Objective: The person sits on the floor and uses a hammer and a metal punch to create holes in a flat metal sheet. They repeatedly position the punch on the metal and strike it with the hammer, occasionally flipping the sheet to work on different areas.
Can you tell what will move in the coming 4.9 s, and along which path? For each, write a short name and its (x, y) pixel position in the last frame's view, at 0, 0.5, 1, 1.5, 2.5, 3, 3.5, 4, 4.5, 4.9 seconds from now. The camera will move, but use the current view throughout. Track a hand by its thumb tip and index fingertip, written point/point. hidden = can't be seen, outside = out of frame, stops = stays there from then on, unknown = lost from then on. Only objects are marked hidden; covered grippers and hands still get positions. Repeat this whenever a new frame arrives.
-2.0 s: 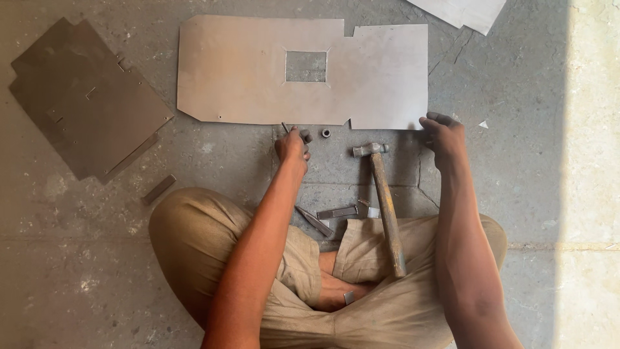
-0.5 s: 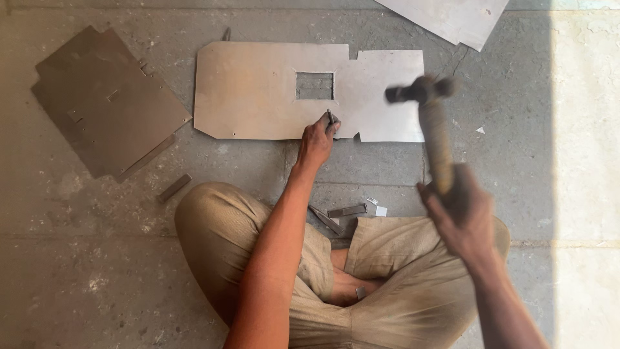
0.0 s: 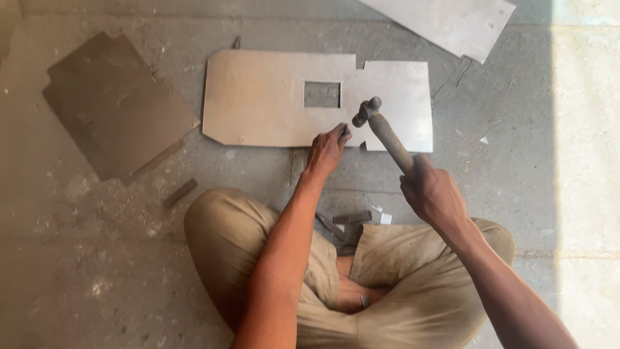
silver metal sheet with rectangular cutout: (318, 101) (318, 101) (312, 86) (312, 82) (321, 81) (322, 84) (310, 93) (316, 91) stops
ball-peen hammer with wooden handle: (393, 147) (390, 174) (423, 126) (374, 145) (384, 213) (384, 213) (379, 208) (437, 169) (400, 162) (404, 153)
thin metal punch: (345, 133) (326, 129) (303, 133) (307, 130) (336, 125) (320, 138) (317, 142) (354, 128) (355, 134) (356, 137)
left hand: (349, 132)/(344, 129) (333, 129)/(331, 134) (309, 124)/(308, 135) (312, 123)/(312, 134) (342, 131)/(337, 136) (324, 133)/(328, 134) (326, 136)/(326, 137) (363, 133)/(356, 134) (362, 139)/(354, 138) (363, 139)/(356, 138)
right hand: (407, 175)/(415, 172) (393, 199)/(408, 192) (403, 157)/(418, 154) (373, 164)/(386, 161) (432, 136)/(435, 133) (416, 136)/(417, 136) (370, 213)/(380, 212) (431, 206)/(446, 202) (414, 186)/(424, 181) (416, 179)/(430, 172)

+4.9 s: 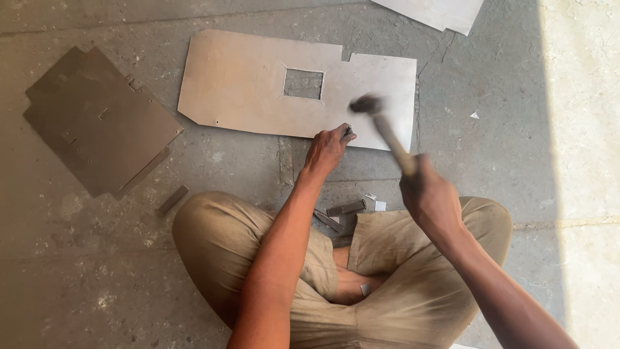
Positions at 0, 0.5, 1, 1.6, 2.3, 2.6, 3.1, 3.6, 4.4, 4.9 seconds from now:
silver metal sheet with rectangular cutout: (298, 90) (298, 89) (292, 79) (291, 78) (288, 77) (288, 77) (288, 77) (291, 76) (358, 31) (367, 27)
ball-peen hammer with wooden handle: (395, 147) (379, 212) (380, 210) (381, 210) (382, 203) (510, 130) (414, 133) (380, 219) (381, 225) (381, 225)
thin metal punch: (347, 133) (316, 140) (301, 130) (301, 131) (306, 120) (338, 126) (342, 128) (304, 138) (285, 116) (313, 121)
left hand: (354, 134)/(347, 133) (322, 133)/(325, 138) (305, 123)/(308, 130) (305, 123)/(307, 130) (320, 120)/(318, 126) (346, 128)/(341, 132) (349, 128)/(343, 128) (307, 127)/(312, 137) (296, 110)/(300, 118) (322, 126)/(312, 126)
right hand: (407, 175)/(422, 167) (373, 224)/(380, 226) (374, 223)/(381, 226) (374, 223)/(382, 227) (376, 219)/(384, 217) (461, 161)/(479, 161) (409, 166)/(426, 160) (385, 195)/(391, 206) (404, 128)/(396, 134) (374, 141)/(371, 153)

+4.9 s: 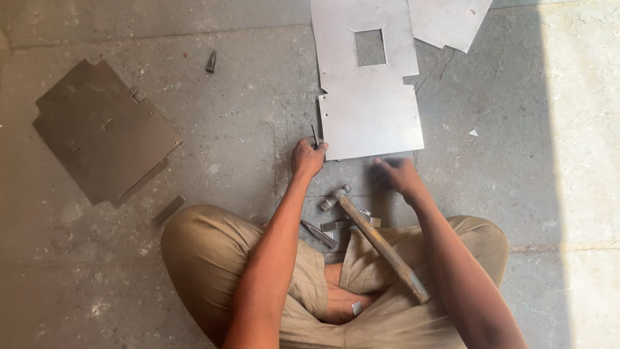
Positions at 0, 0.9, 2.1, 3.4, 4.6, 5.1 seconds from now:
silver metal sheet with rectangular cutout: (366, 50) (359, 63) (350, 68) (340, 52) (324, 120) (257, 78)
ball-peen hammer with wooden handle: (378, 242) (516, 187) (395, 244) (482, 152) (373, 244) (373, 244)
thin metal punch: (316, 138) (341, 147) (283, 138) (344, 145) (314, 207) (70, 31)
left hand: (325, 142)/(315, 142) (347, 149)/(341, 146) (285, 139)/(279, 135) (350, 148)/(346, 146) (318, 220)/(309, 217) (90, 45)/(76, 51)
right hand: (376, 160)/(373, 171) (438, 187)/(428, 206) (366, 137)/(366, 140) (415, 172)/(424, 178) (439, 103)/(418, 113) (382, 130)/(379, 138)

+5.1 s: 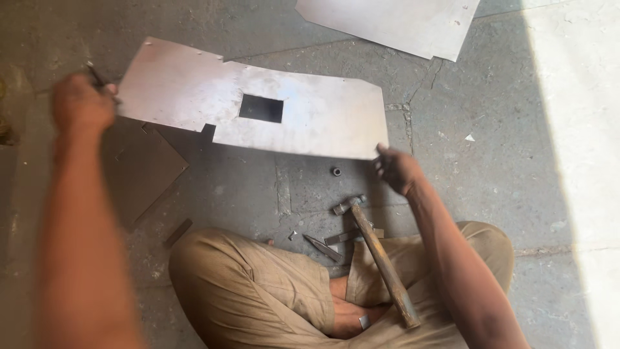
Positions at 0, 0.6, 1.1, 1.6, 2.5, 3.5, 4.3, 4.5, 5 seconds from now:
silver metal sheet with rectangular cutout: (260, 105) (279, 126) (275, 117) (275, 117) (276, 111) (290, 114) (340, 125) stops
ball-peen hammer with wooden handle: (378, 255) (378, 255) (380, 226) (377, 188) (398, 189) (397, 172) (497, 129) (484, 124) (439, 145)
thin metal punch: (100, 80) (279, 123) (335, 158) (342, 163) (321, 161) (257, 169) (328, 178) (327, 177) (342, 166)
left hand: (115, 89)/(104, 95) (293, 128)/(289, 123) (341, 161)/(337, 157) (345, 167)/(342, 165) (322, 156)/(327, 158) (259, 157)/(262, 159) (337, 180)/(339, 188) (338, 179)/(336, 186) (347, 165)/(343, 166)
right hand: (380, 144)/(378, 152) (367, 174)/(367, 178) (367, 241)/(381, 219) (382, 205)/(394, 201) (384, 214)/(404, 213) (411, 189)/(417, 183) (466, 135)/(481, 127) (453, 137)/(466, 129) (412, 180)/(431, 169)

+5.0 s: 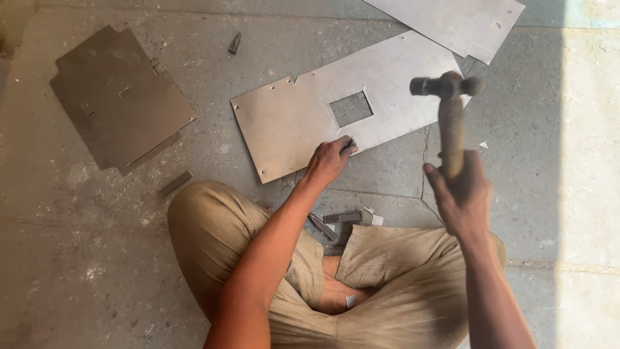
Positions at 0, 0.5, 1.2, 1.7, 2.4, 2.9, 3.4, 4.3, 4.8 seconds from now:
silver metal sheet with rectangular cutout: (351, 104) (351, 104) (351, 104) (350, 101) (390, 100) (392, 103) (390, 102) (386, 118) (387, 124)
ball-peen hammer with wooden handle: (452, 139) (392, 164) (393, 224) (397, 236) (381, 235) (434, 168) (398, 169) (462, 139) (438, 150)
thin metal punch: (349, 144) (350, 145) (345, 140) (289, 168) (304, 138) (305, 137) (303, 139) (304, 170) (304, 174)
left hand: (355, 143)/(349, 144) (355, 146)/(350, 142) (351, 139)/(347, 141) (283, 161)/(288, 163) (310, 132)/(311, 134) (314, 131)/(307, 140) (313, 133)/(307, 142) (304, 161)/(306, 161) (306, 166)/(309, 169)
right hand: (427, 166)/(445, 159) (405, 188)/(416, 189) (382, 229)/(397, 227) (397, 128)/(394, 135) (370, 236)/(381, 225) (419, 170)/(433, 167) (401, 179)/(413, 173) (449, 151)/(462, 159) (432, 160)/(446, 166)

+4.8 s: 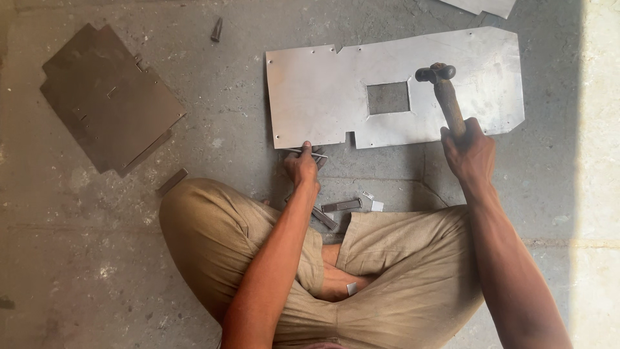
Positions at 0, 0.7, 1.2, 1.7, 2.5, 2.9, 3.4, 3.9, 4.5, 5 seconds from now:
silver metal sheet with rectangular cutout: (392, 93) (394, 92) (394, 92) (394, 92) (418, 78) (415, 78) (416, 80) (419, 81) (425, 73) (393, 151)
ball-peen hammer with wooden handle: (453, 116) (454, 123) (526, 174) (429, 161) (442, 108) (438, 108) (432, 111) (432, 112) (447, 104) (416, 183)
thin metal punch: (306, 152) (340, 124) (347, 131) (355, 135) (322, 146) (323, 146) (326, 148) (328, 120) hidden hidden
left hand: (308, 144)/(312, 147) (350, 126)/(346, 129) (355, 131)/(350, 128) (359, 136)/(355, 129) (323, 138)/(329, 141) (324, 137)/(326, 142) (326, 139)/(331, 142) (338, 118)/(340, 123) (389, 207)/(422, 224) unknown
right hand: (443, 130)/(460, 136) (434, 133)/(454, 136) (467, 148)/(472, 147) (425, 170)/(438, 163) (416, 120)/(429, 122) (412, 121)/(424, 123) (407, 124)/(421, 125) (409, 125)/(422, 126) (421, 113)/(434, 114) (395, 190)/(407, 191)

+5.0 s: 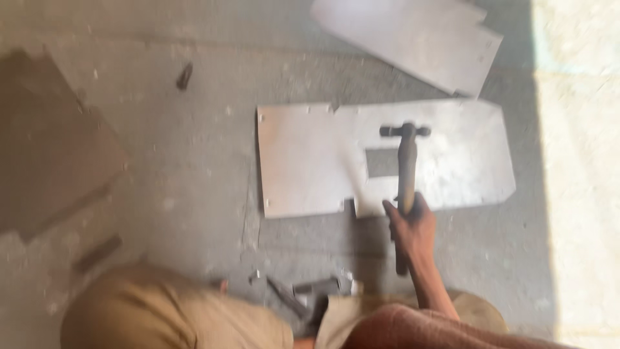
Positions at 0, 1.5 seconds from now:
silver metal sheet with rectangular cutout: (386, 157) (412, 75)
ball-peen hammer with wooden handle: (406, 186) (435, 110)
right hand: (388, 201)/(400, 200) (410, 133)/(423, 133)

